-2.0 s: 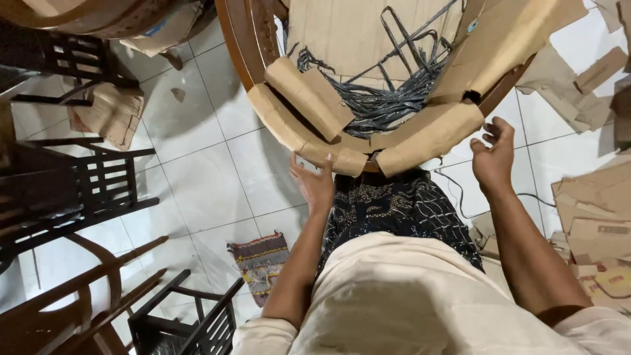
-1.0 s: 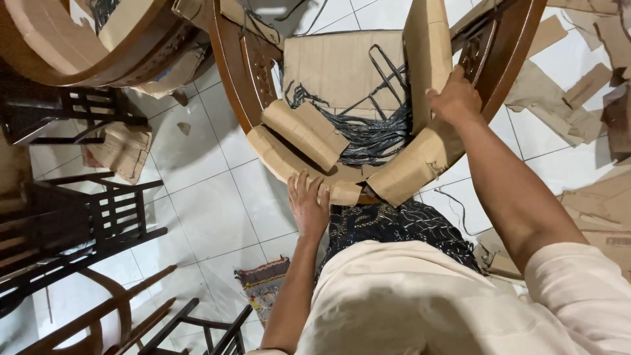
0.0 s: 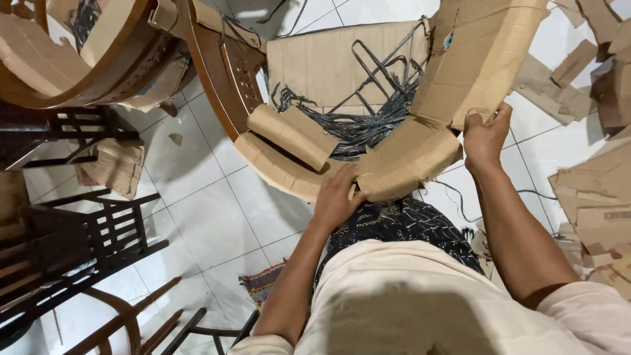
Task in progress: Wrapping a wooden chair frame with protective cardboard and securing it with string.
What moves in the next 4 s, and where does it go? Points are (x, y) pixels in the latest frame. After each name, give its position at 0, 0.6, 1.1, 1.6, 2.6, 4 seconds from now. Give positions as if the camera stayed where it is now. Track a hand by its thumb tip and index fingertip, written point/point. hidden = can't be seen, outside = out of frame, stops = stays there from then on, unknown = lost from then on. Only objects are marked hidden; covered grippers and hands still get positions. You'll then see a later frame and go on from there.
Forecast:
large folded cardboard sheet: (478, 57) (469, 61) (468, 59) (467, 64) (458, 71) (431, 82)
small folded cardboard piece: (293, 136) (293, 136) (293, 136) (293, 136) (300, 138) (226, 92)
left hand: (368, 192)/(361, 167) (383, 200)/(394, 172) (384, 202)/(394, 172) (384, 203)/(393, 169) (278, 118)/(260, 106) (216, 128)/(191, 131)
right hand: (476, 110)/(489, 103) (482, 105)/(477, 107) (486, 121)/(497, 116) (481, 124)/(504, 113) (450, 112)/(473, 84) (440, 104)/(461, 85)

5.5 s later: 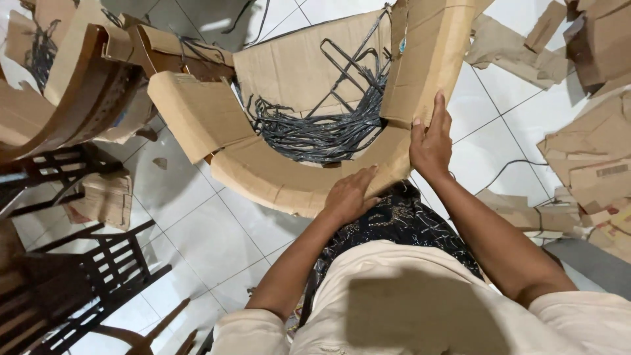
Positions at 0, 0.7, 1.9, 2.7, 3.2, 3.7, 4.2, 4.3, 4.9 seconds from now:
large folded cardboard sheet: (429, 57) (434, 46) (442, 39) (438, 42) (440, 39) (448, 33) (432, 41) (442, 34) (458, 44)
left hand: (379, 203)/(376, 167) (390, 195)/(376, 167) (372, 84)/(373, 101) (385, 88)/(391, 108) (394, 89)/(393, 102) (411, 77)/(404, 67) (425, 43)/(417, 48) (425, 46)/(416, 47) (407, 16)/(393, 30)
right hand: (417, 122)/(440, 91) (420, 105)/(423, 87) (457, 91)/(445, 83) (456, 94)/(444, 82) (453, 90)/(443, 78) (463, 49)/(500, 6) (445, 69)/(449, 31) (459, 60)/(467, 23) (498, 72)/(519, 34)

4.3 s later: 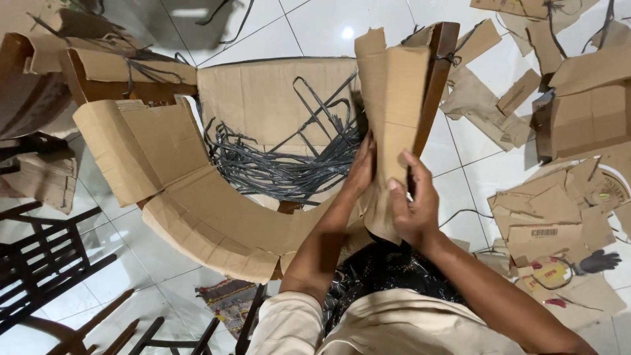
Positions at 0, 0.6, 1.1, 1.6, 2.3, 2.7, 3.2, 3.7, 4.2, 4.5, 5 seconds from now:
large folded cardboard sheet: (394, 130) (415, 128) (417, 132) (411, 140) (407, 122) (408, 114) (405, 119) stops
black plastic string: (309, 99) (309, 99) (309, 99) (309, 99) (309, 99) (317, 110) (311, 114) (301, 114) (303, 125) (304, 121) (320, 111)
left hand: (374, 144)/(371, 132) (369, 93)/(359, 93) (366, 86)/(366, 87) (384, 100)/(385, 88) (384, 108)/(378, 102) (337, 130)/(331, 136) (324, 127)/(325, 127) (311, 118)/(303, 111) (320, 119)/(320, 116) (323, 117)/(322, 115) (338, 123)/(335, 122)
right hand: (394, 184)/(408, 151) (439, 182)/(463, 152) (442, 189)/(465, 158) (416, 185)/(435, 152) (386, 157)/(422, 120) (388, 154)/(419, 118) (387, 155)/(420, 121) stops

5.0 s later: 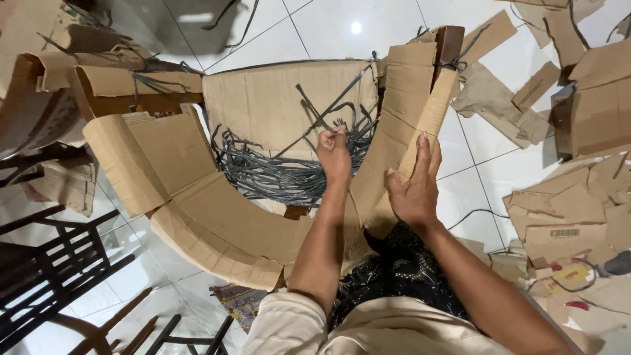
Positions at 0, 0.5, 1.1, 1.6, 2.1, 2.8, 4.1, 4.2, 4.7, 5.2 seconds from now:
large folded cardboard sheet: (409, 133) (409, 131) (408, 140) (405, 147) (405, 147) (409, 162) (413, 175) stops
black plastic string: (322, 120) (320, 120) (356, 108) (405, 136) (418, 128) (467, 143) (473, 113) (467, 116) (453, 120) (453, 119)
left hand: (341, 132)/(339, 131) (341, 134)/(342, 134) (380, 122)/(383, 129) (396, 119)/(396, 122) (372, 118)/(371, 115) (405, 93)/(413, 101) (463, 118)/(466, 128) (458, 113)/(467, 116) (442, 115)/(456, 94) (445, 105)/(452, 95)
right hand: (391, 173)/(423, 132) (393, 176)/(423, 135) (398, 172)/(425, 134) (419, 131)/(415, 135) (431, 125)/(427, 123) (487, 152)/(477, 151) (475, 116)/(464, 105) (468, 122)/(459, 108) (454, 119)/(452, 118) (459, 127)/(460, 123)

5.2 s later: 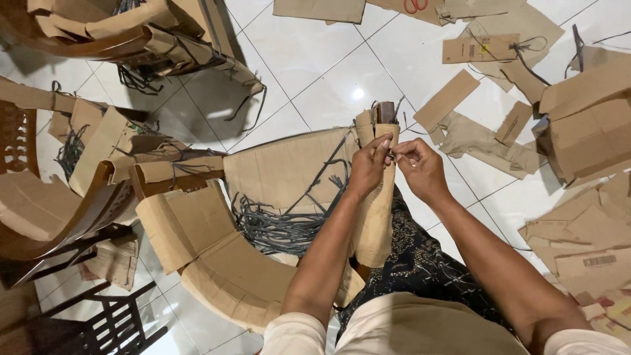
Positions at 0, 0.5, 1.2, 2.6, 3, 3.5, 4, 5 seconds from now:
large folded cardboard sheet: (375, 202) (375, 202) (375, 202) (375, 202) (375, 202) (379, 191) (378, 182) (379, 178)
left hand: (386, 143)/(391, 135) (382, 141)/(387, 133) (379, 147)/(379, 138) (389, 150)/(386, 140) (388, 147)/(388, 141) (397, 177)/(371, 157) (404, 196)/(375, 160) (348, 196)/(339, 195)
right hand: (401, 157)/(400, 153) (389, 156)/(387, 145) (393, 152)/(392, 157) (409, 149)/(407, 151) (406, 145)/(406, 147) (413, 142)/(411, 146) (373, 186)/(389, 172) (377, 185)/(381, 180)

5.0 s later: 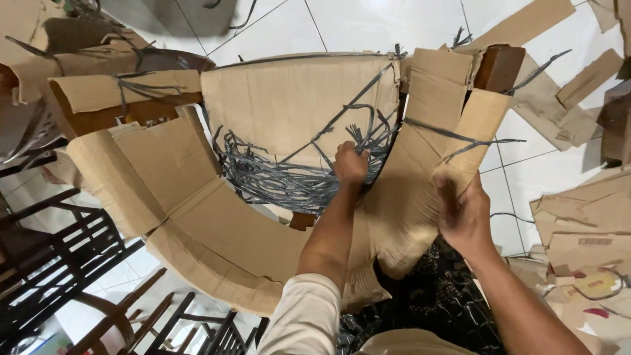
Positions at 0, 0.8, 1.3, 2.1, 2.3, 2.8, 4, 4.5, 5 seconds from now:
large folded cardboard sheet: (439, 163) (442, 165) (439, 171) (440, 162) (443, 161) (449, 159) (448, 185) (417, 176) (417, 176)
black plastic string: (360, 123) (342, 134) (253, 151) (336, 107) (337, 106) (342, 101) (402, 146) (435, 151) (436, 150)
left hand: (367, 151)/(354, 147) (347, 156)/(343, 148) (223, 154)/(221, 149) (321, 157)/(326, 154) (341, 135)/(342, 139) (355, 114)/(351, 116) (460, 127)/(440, 147) (439, 142)/(413, 152) (416, 148)/(394, 152)
right hand: (439, 178)/(445, 170) (448, 176)/(456, 168) (450, 176)/(455, 171) (456, 176)/(457, 164) (455, 176)/(456, 166) (453, 175)/(455, 161) (474, 205)/(474, 171) (448, 167)/(456, 143) (459, 161)/(449, 170)

